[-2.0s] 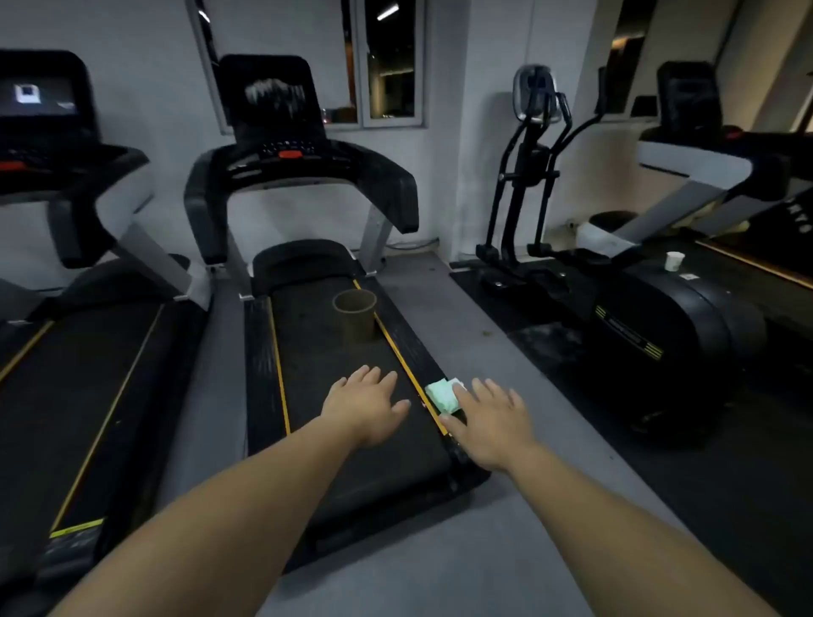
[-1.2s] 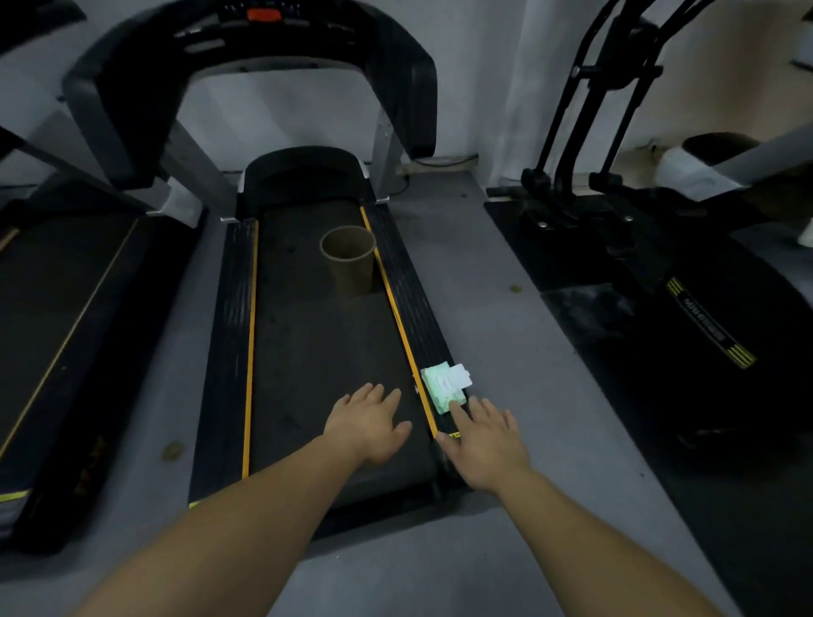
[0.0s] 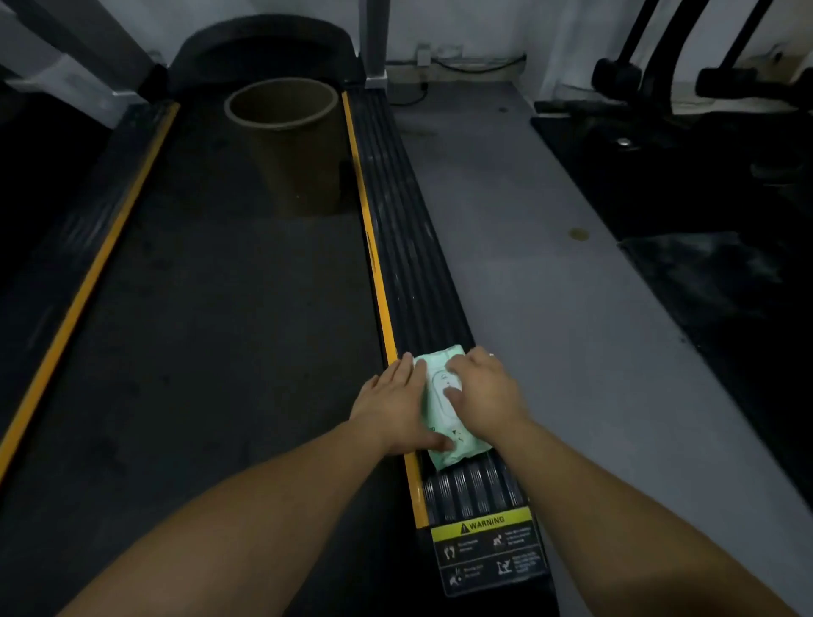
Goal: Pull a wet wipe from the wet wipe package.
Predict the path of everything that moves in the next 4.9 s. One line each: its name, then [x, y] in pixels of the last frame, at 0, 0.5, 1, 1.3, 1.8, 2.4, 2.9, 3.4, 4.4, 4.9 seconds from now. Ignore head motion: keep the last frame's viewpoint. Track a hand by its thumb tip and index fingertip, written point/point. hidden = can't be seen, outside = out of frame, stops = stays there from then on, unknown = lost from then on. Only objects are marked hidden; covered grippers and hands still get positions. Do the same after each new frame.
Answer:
left hand: [452, 441]/[421, 352] [453, 440]/[425, 351] [453, 442]/[425, 353] [452, 438]/[426, 353] [450, 442]/[425, 354] [451, 441]/[424, 353] [452, 443]/[426, 353] [452, 441]/[425, 353] [451, 443]/[424, 354] [461, 340]/[437, 307]
right hand: [446, 389]/[451, 371] [443, 382]/[450, 376] [450, 383]/[453, 378] [443, 388]/[449, 376] [440, 401]/[442, 392] [445, 387]/[455, 381] [447, 386]/[452, 383] [459, 405]/[455, 401] [469, 326]/[473, 346] [483, 304]/[474, 311]

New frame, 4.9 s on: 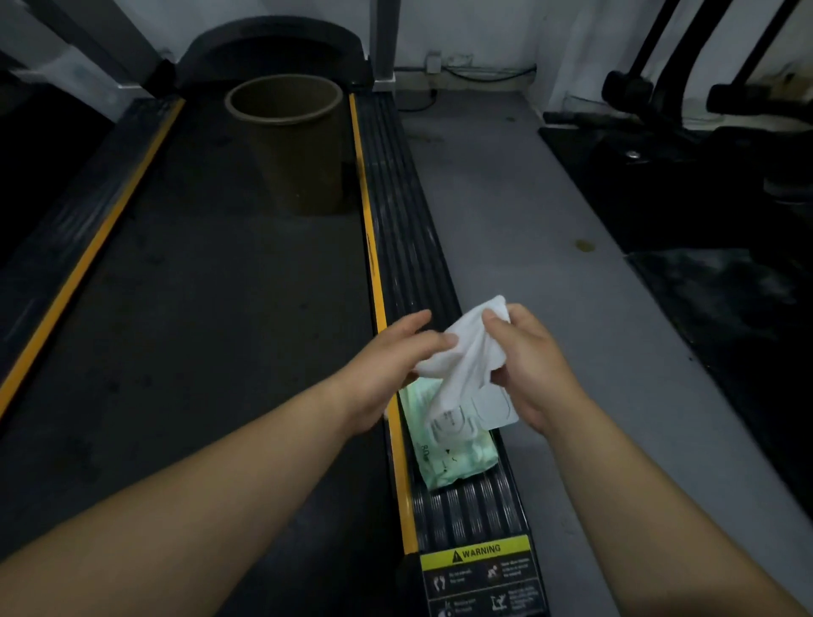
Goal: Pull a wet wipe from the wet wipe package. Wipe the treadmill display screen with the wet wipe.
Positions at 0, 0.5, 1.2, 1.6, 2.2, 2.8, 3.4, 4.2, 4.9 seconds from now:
white wet wipe: [467, 352] [453, 382] [454, 342] [418, 348] [405, 294] hidden hidden hidden hidden
green wet wipe package: [451, 435] [451, 435] [451, 435] [446, 425] [435, 420] hidden hidden hidden hidden
left hand: [460, 349]/[436, 313] [436, 330]/[444, 311] [468, 300]/[462, 331] [406, 330]/[415, 329] [383, 299]/[395, 296] unknown
right hand: [485, 312]/[476, 319] [454, 376]/[484, 307] [441, 342]/[434, 338] [486, 378]/[498, 363] [449, 259]/[393, 288] unknown

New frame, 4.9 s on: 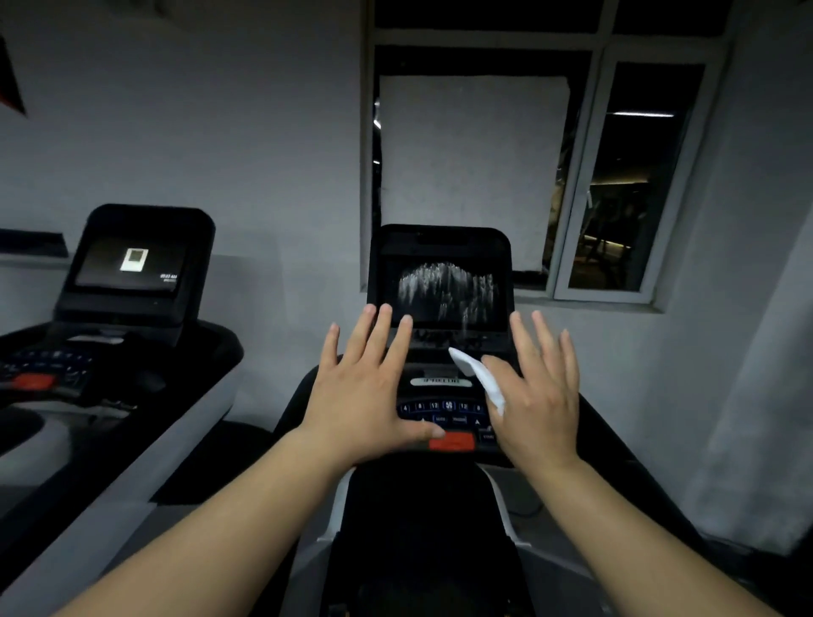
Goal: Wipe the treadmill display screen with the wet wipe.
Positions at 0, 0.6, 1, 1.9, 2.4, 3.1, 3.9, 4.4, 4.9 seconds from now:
white wet wipe: [480, 374] [457, 297] [427, 295] [417, 267] [406, 272] [388, 268] [395, 275] [391, 285] [391, 287]
left hand: [449, 424]/[405, 308] [437, 320]/[410, 255] [412, 309]/[392, 265] [393, 296]/[381, 276] [391, 297]/[381, 278] [381, 298]/[379, 279] [388, 304]/[384, 280] [382, 304]/[380, 278] [385, 307]/[383, 287]
right hand: [498, 377]/[495, 360] [463, 291]/[464, 292] [431, 289]/[434, 292] [417, 260]/[422, 264] [402, 285]/[409, 275] [385, 285]/[391, 272] [390, 294]/[395, 280] [391, 308]/[393, 290] [394, 309]/[393, 292]

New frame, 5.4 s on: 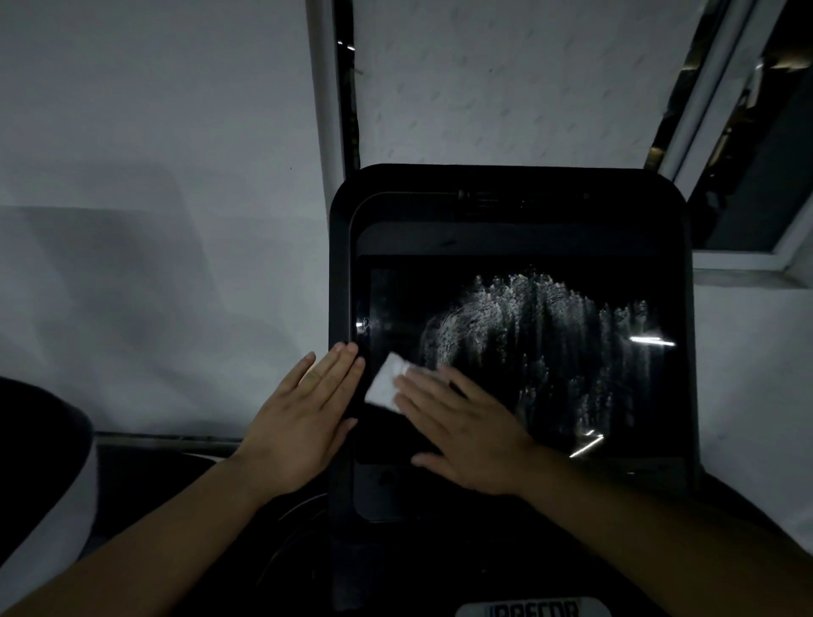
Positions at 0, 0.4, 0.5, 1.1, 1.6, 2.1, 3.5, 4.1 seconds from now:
white wet wipe: [393, 383] [387, 408] [383, 387] [370, 320] [384, 355] [399, 304] [419, 404] [411, 398]
left hand: [350, 413]/[353, 357] [350, 415]/[351, 356] [351, 418]/[352, 357] [348, 437]/[350, 352] [347, 440]/[352, 353] [352, 436]/[355, 354] stops
right hand: [415, 448]/[408, 386] [416, 478]/[399, 408] [415, 451]/[395, 385] [395, 385]/[372, 328] [409, 422]/[386, 361] [419, 376]/[406, 314] [447, 484]/[431, 405] [440, 474]/[422, 400]

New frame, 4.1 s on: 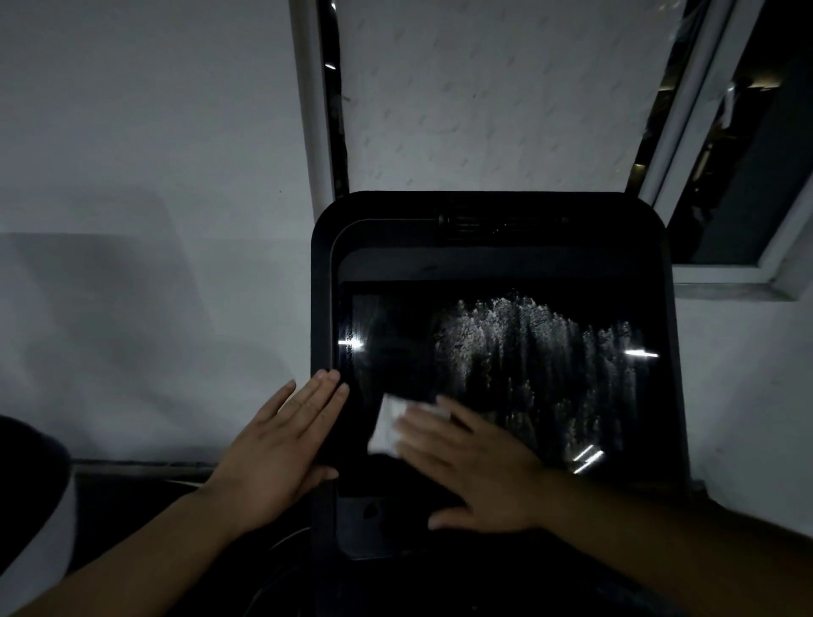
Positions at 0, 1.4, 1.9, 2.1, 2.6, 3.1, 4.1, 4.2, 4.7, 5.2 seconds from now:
white wet wipe: [395, 426] [441, 319] [410, 409] [400, 430] [441, 348] [403, 326] [472, 335] [433, 359] [475, 351] [519, 322]
left hand: [333, 466]/[338, 385] [336, 465]/[337, 384] [336, 465]/[337, 383] [337, 465]/[338, 384] [336, 466]/[339, 386] [336, 467]/[339, 388] [338, 465]/[337, 384] [339, 466]/[338, 385] [401, 455]/[401, 381] [433, 472]/[420, 384]
right hand: [426, 506]/[407, 428] [441, 399]/[450, 329] [393, 498]/[414, 429] [387, 511]/[410, 443] [388, 405]/[427, 361] [376, 393]/[407, 338] [433, 385]/[468, 349] [401, 421]/[434, 375] [452, 412]/[475, 368] [486, 376]/[517, 338]

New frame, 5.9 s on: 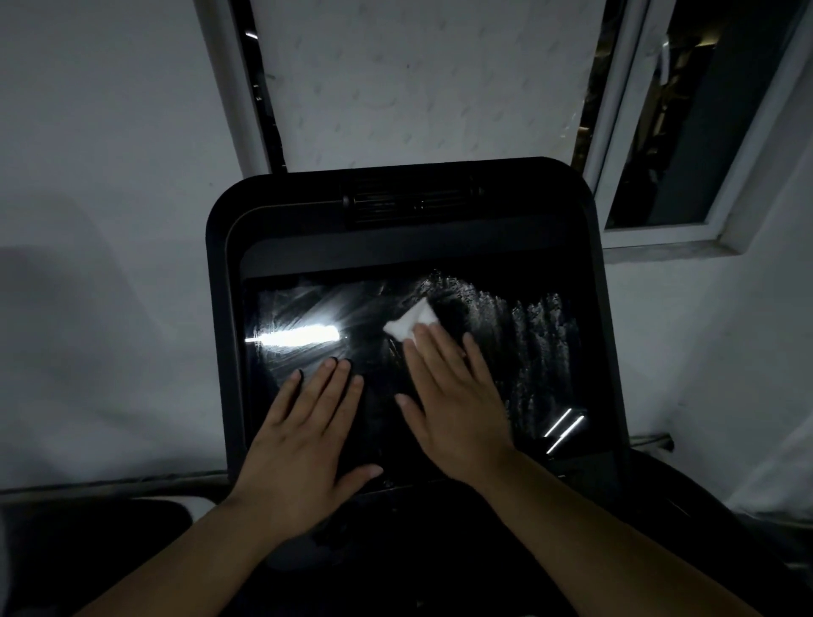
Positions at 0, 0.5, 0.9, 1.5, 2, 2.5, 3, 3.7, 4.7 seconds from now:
white wet wipe: [413, 323] [441, 292] [448, 279] [380, 304] [478, 298] [511, 291] [444, 275] [376, 338] [418, 430]
right hand: [405, 391]/[418, 340] [426, 357]/[443, 309] [433, 342]/[449, 297] [370, 372]/[376, 322] [462, 362]/[478, 319] [481, 348]/[509, 307] [424, 336]/[443, 290] [377, 399]/[382, 346] [404, 509]/[428, 442]

